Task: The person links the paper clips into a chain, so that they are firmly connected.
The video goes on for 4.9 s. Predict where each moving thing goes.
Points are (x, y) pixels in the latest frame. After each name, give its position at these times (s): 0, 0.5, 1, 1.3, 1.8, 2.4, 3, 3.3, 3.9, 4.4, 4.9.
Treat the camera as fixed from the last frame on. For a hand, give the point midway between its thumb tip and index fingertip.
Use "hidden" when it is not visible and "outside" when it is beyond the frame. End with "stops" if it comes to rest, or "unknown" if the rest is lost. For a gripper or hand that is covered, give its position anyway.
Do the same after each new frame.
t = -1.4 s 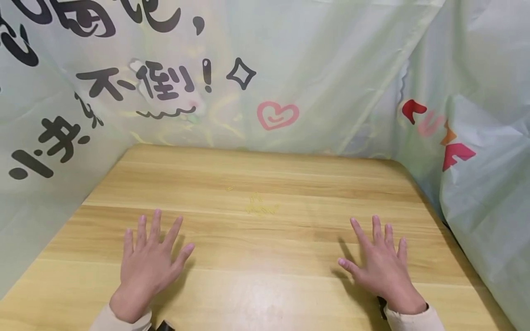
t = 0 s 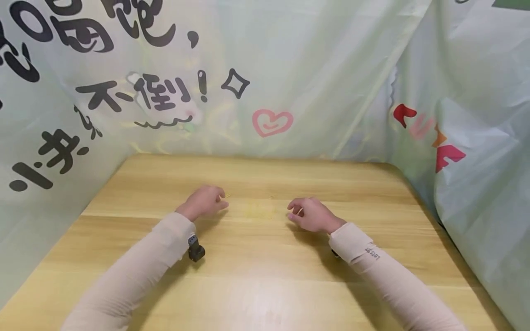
left hand: (229, 201) (229, 198) (231, 202) (230, 206) (224, 213) (225, 224) (234, 230) (235, 228) (238, 225) (241, 222) (242, 221)
right hand: (293, 214) (285, 213) (279, 215) (279, 216) (286, 220) (297, 231) (301, 235) (301, 234) (297, 229) (293, 225) (291, 222)

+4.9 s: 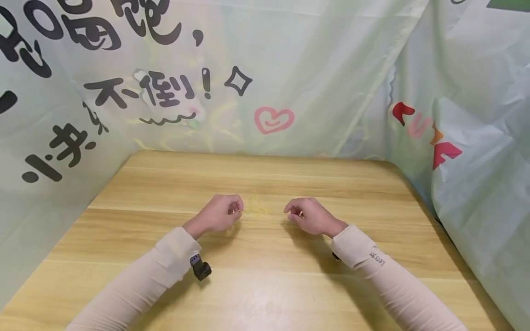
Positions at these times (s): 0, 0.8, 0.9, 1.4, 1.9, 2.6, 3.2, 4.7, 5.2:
yellow paper clip: (243, 211) (246, 213) (248, 213) (251, 213) (255, 214) (257, 216) (258, 218) (257, 224) (252, 224)
yellow paper clip: (284, 213) (280, 213) (278, 213) (274, 213) (266, 212) (263, 213) (264, 214) (264, 213) (261, 215)
left hand: (244, 215) (247, 214) (247, 213) (253, 211) (259, 210) (264, 212) (265, 215) (269, 223) (264, 222)
right hand: (292, 216) (286, 214) (286, 214) (280, 215) (273, 216) (269, 219) (271, 217) (270, 212) (275, 204)

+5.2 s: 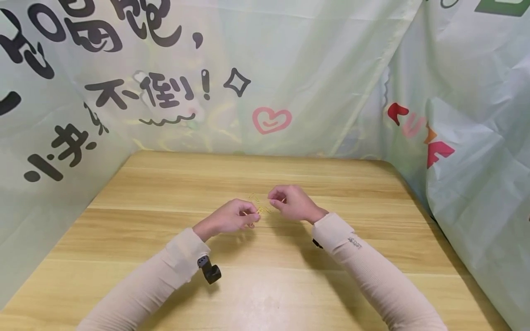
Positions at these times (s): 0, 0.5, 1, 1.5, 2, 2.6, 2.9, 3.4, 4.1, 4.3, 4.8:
right hand: (273, 202) (277, 198) (275, 197) (281, 205) (288, 207) (290, 206) (290, 209) (288, 211) (289, 211) (289, 210) (286, 207)

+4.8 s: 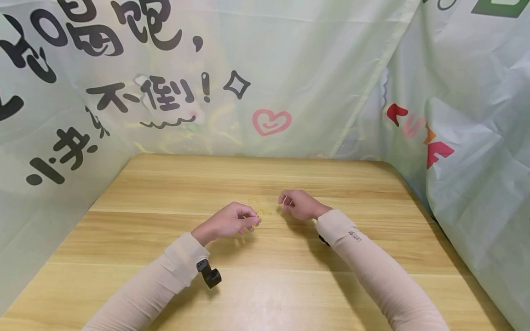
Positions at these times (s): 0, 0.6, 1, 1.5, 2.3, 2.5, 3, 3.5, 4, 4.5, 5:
yellow paper clip: (280, 206) (276, 205) (273, 205) (271, 207) (268, 210) stops
left hand: (262, 224) (264, 223) (265, 223) (268, 221) (269, 221) (269, 220) (269, 219) (267, 218) (269, 222) (270, 217) (272, 218)
right hand: (287, 208) (282, 208) (278, 207) (274, 207) (271, 211) (271, 211) (272, 212) (274, 211) (273, 205) (271, 205) (269, 205)

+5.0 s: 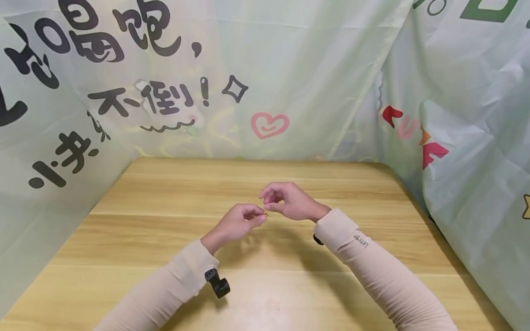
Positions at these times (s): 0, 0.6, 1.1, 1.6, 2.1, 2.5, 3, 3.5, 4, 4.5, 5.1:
yellow paper clip: (265, 213) (257, 217) (248, 216) (245, 225) (247, 232) stops
left hand: (270, 219) (261, 218) (253, 219) (251, 230) (252, 238) stops
right hand: (267, 205) (268, 204) (271, 207) (272, 211) (271, 215) (273, 216) (276, 214) (276, 206) (271, 205) (269, 207) (265, 205)

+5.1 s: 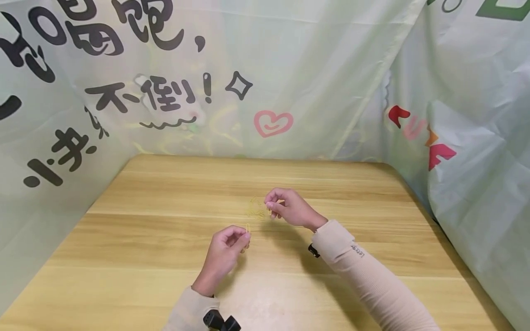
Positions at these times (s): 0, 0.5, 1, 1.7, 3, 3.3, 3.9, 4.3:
yellow paper clip: (248, 233) (250, 232) (249, 233) (248, 237) (245, 237) (243, 237) (248, 244) (252, 233)
yellow paper clip: (268, 210) (262, 213) (257, 217) (249, 224) (248, 225) (247, 226) (254, 218) (253, 220)
right hand: (270, 207) (265, 213) (262, 218) (253, 223) (252, 225) (253, 227) (258, 217) (257, 219)

